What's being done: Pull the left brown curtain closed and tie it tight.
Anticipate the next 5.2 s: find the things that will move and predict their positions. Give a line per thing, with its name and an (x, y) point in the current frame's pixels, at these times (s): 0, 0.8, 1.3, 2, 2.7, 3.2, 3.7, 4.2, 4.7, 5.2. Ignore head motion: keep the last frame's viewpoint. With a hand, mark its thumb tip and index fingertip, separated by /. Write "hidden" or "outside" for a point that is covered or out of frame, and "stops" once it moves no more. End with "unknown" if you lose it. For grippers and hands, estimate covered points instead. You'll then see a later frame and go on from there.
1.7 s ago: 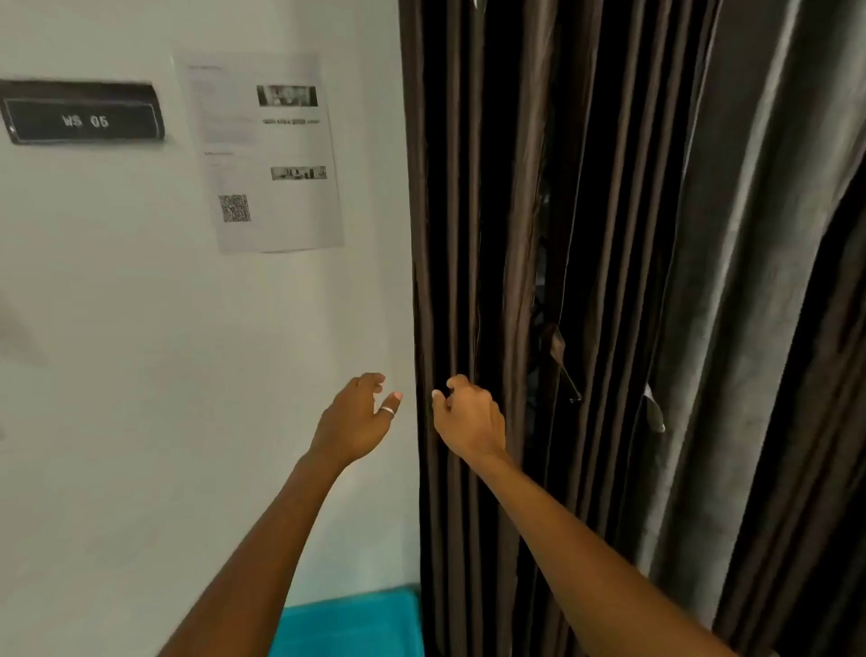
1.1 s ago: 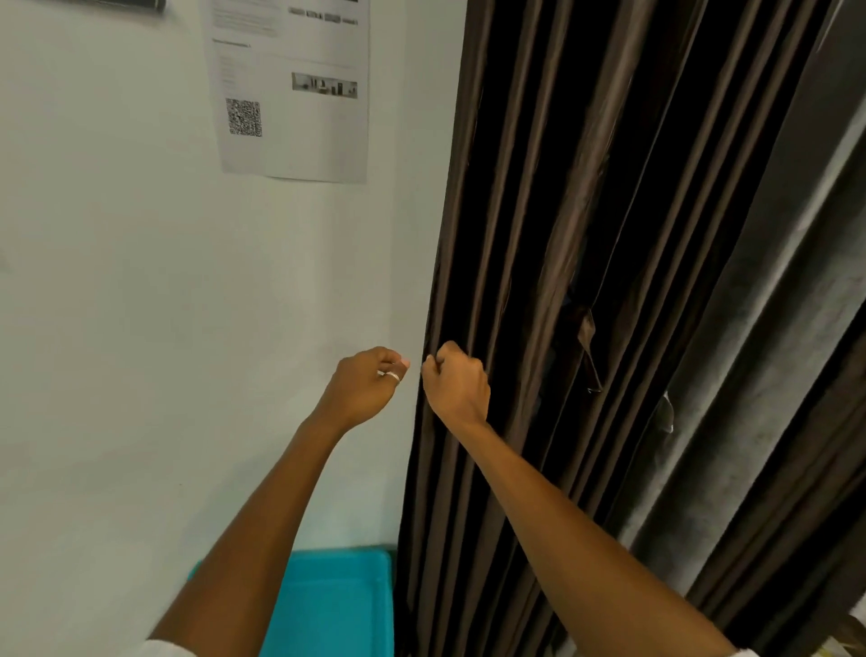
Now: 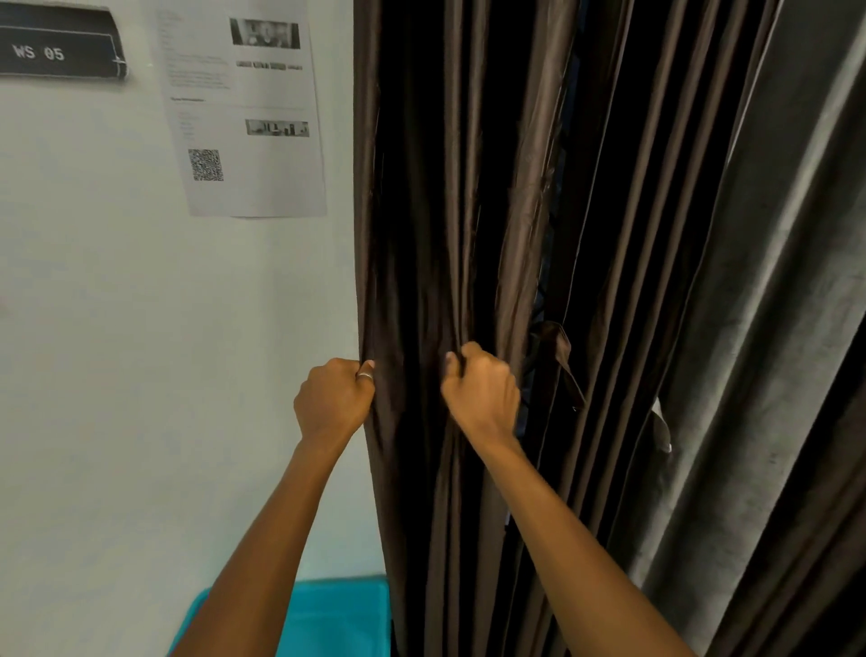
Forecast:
brown curtain: (440, 325) (453, 330) (456, 328) (453, 314) (447, 311) (449, 315) (458, 309) (466, 300) stops
left hand: (365, 358)/(356, 395) (394, 365)/(380, 405) (392, 379)/(390, 403) (398, 362)/(387, 396) (381, 360)/(364, 395) (350, 357)/(341, 391) (407, 365)/(392, 403) (440, 342)/(412, 407) (416, 354)/(408, 381) (404, 353)/(393, 388)
right hand: (454, 354)/(462, 368) (442, 372)/(450, 392) (410, 383)/(411, 398) (430, 381)/(433, 386) (471, 349)/(476, 361) (539, 353)/(541, 367) (438, 385)/(439, 400) (423, 388)/(422, 392) (427, 398)/(423, 404) (532, 348)/(538, 362)

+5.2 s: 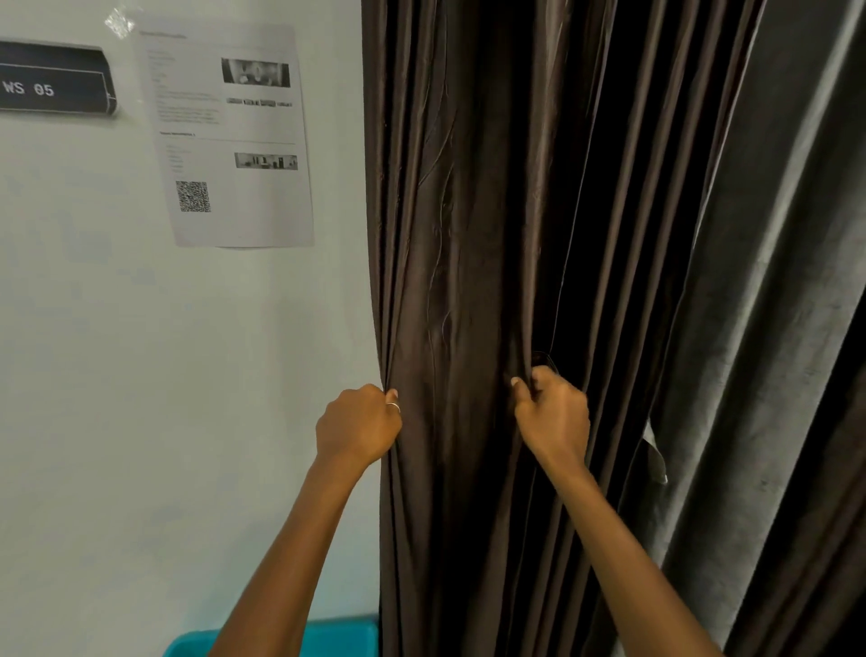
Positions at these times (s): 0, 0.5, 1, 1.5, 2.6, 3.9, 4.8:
left hand: (390, 385)/(379, 423) (388, 387)/(376, 425) (430, 395)/(416, 438) (472, 375)/(434, 429) (462, 416)/(452, 434) (446, 360)/(442, 374) (446, 353)/(437, 383)
right hand: (520, 379)/(526, 393) (527, 396)/(530, 420) (452, 419)/(450, 435) (439, 425)/(440, 428) (462, 370)/(446, 378) (449, 390)/(486, 342) (464, 374)/(478, 346)

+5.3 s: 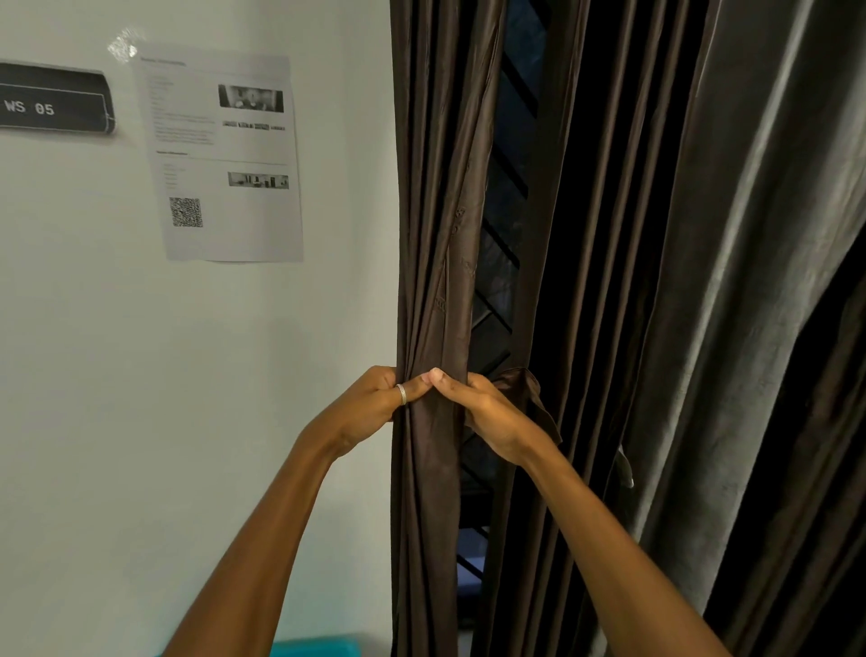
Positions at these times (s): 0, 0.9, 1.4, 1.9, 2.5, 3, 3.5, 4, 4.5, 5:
brown fabric tie strap: hidden hidden hidden hidden hidden hidden (470, 415) (435, 396) (425, 390) (424, 398)
left hand: (428, 372)/(434, 387) (440, 372)/(428, 345) (437, 369)/(435, 354) (437, 367)/(431, 349) (437, 375)/(411, 398) (430, 374)/(403, 370) (420, 386)/(427, 385) (425, 352)/(432, 397) (420, 367)/(423, 396) (420, 370)/(412, 401)
right hand: (428, 370)/(412, 377) (441, 373)/(434, 355) (443, 376)/(431, 361) (445, 371)/(430, 360) (446, 375)/(433, 362) (444, 371)/(460, 386) (466, 379)/(460, 370) (470, 387)/(447, 368) (414, 407)/(438, 385) (422, 424)/(420, 402)

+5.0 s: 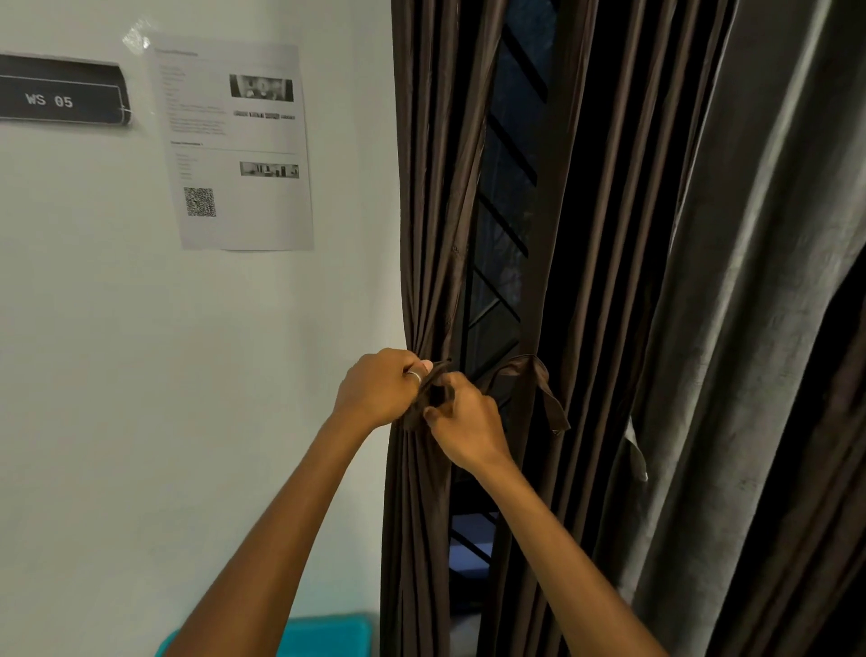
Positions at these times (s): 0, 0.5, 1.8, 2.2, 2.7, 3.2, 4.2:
brown curtain: (433, 325) (434, 323) (428, 308) (424, 306) (427, 310) stops
brown fabric tie strap: (430, 382) (432, 377) (433, 350) (431, 345) (430, 369) stops
left hand: (427, 355)/(419, 386) (429, 355)/(422, 373) (426, 382)/(425, 362) (433, 370)/(423, 377) (417, 365)/(418, 379) (421, 361)/(424, 380) (409, 382)/(426, 359)
right hand: (429, 408)/(426, 386) (430, 406)/(430, 417) (426, 345)/(439, 342) (429, 333)/(436, 335) (439, 349)/(433, 353) (429, 392)/(436, 369) (443, 376)/(435, 373)

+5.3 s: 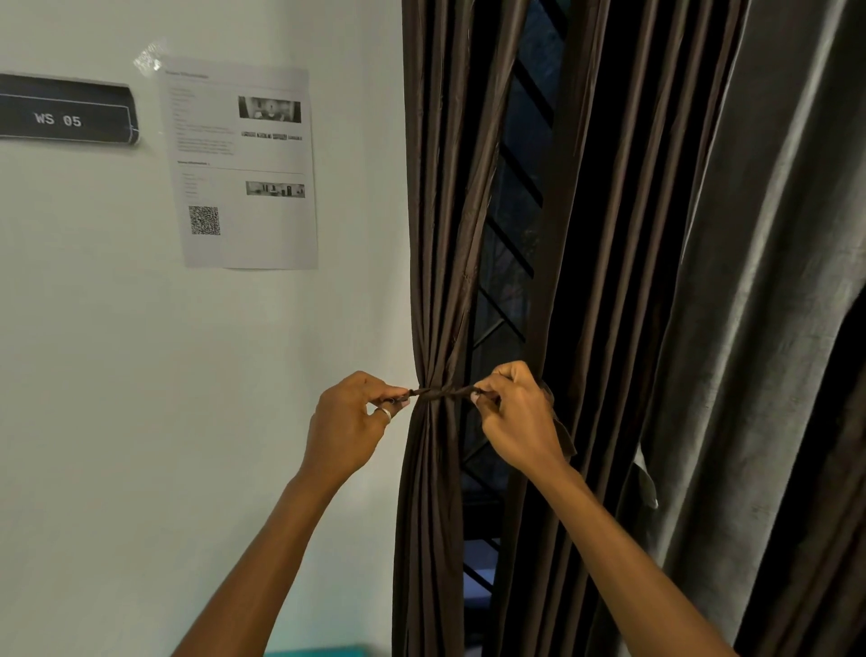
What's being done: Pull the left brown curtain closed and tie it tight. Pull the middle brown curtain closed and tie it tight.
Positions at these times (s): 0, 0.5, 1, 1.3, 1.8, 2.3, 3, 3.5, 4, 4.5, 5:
brown curtain: (441, 325) (447, 331) (448, 348) stops
brown curtain: (599, 325) (599, 325) (599, 325) (599, 325) (605, 370) (595, 371) (616, 346) (613, 353) (641, 365) (647, 365) (642, 357)
brown fabric tie strap: (441, 393) (444, 386) (439, 371) stops
left hand: (401, 402)/(405, 391) (425, 396)/(413, 381) (483, 445)/(467, 434) (508, 475)/(499, 472) (521, 428)/(527, 433) (527, 385)/(521, 418) (518, 388)/(520, 400) (495, 385)/(488, 379) (551, 401)/(550, 406) (564, 384)/(564, 412) (549, 384)/(549, 418)
right hand: (478, 396)/(476, 395) (482, 403)/(481, 395) (543, 440)/(541, 431) (560, 417)/(568, 401) (536, 394)/(533, 385) (523, 414)/(520, 419) (589, 391)/(601, 397) (617, 400)/(628, 413) (564, 409)/(563, 411) (562, 412)/(560, 417) (604, 392)/(630, 377)

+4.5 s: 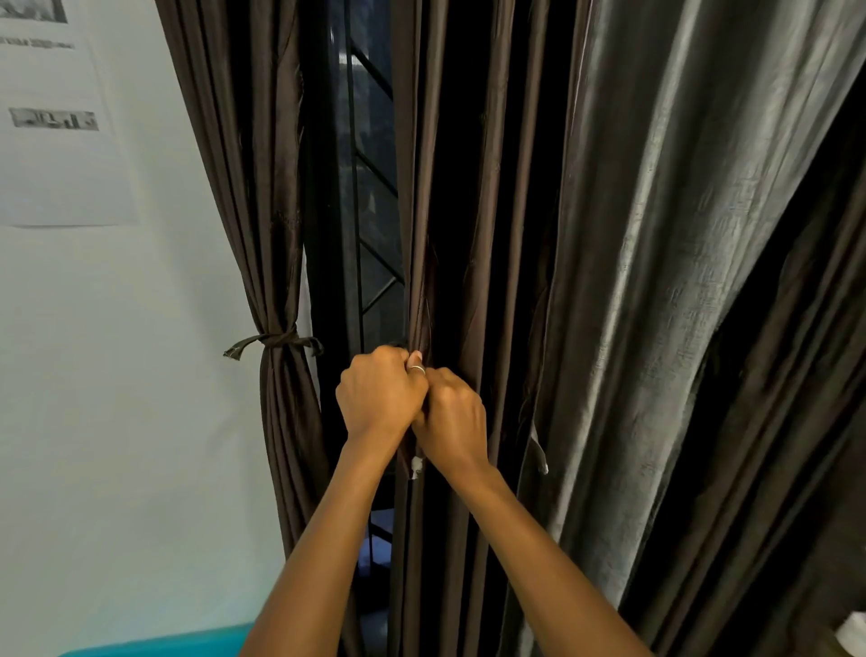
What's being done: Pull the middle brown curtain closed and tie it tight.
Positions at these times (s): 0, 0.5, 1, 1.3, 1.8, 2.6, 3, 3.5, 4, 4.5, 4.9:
brown curtain: (476, 325) (463, 316) (458, 319) (482, 320) (491, 322) (473, 305) (474, 304) (477, 309) (491, 310) (499, 310) (499, 312)
left hand: (417, 349)/(411, 383) (399, 351)/(392, 391) (374, 349)/(370, 385) (427, 358)/(424, 388) (449, 347)/(413, 394) (422, 349)/(407, 385) (418, 349)/(400, 387) (394, 344)/(377, 382) (444, 353)/(426, 395) (473, 336)/(428, 393) (455, 343)/(438, 371)
right hand: (416, 382)/(417, 387) (465, 357)/(496, 338) (514, 369)/(516, 377) (443, 379)/(442, 387) (431, 375)/(431, 385) (484, 357)/(499, 351) (508, 354)/(517, 351) (559, 363)/(561, 365) (453, 377)/(448, 379) (452, 384)/(446, 390) (454, 381)/(452, 396)

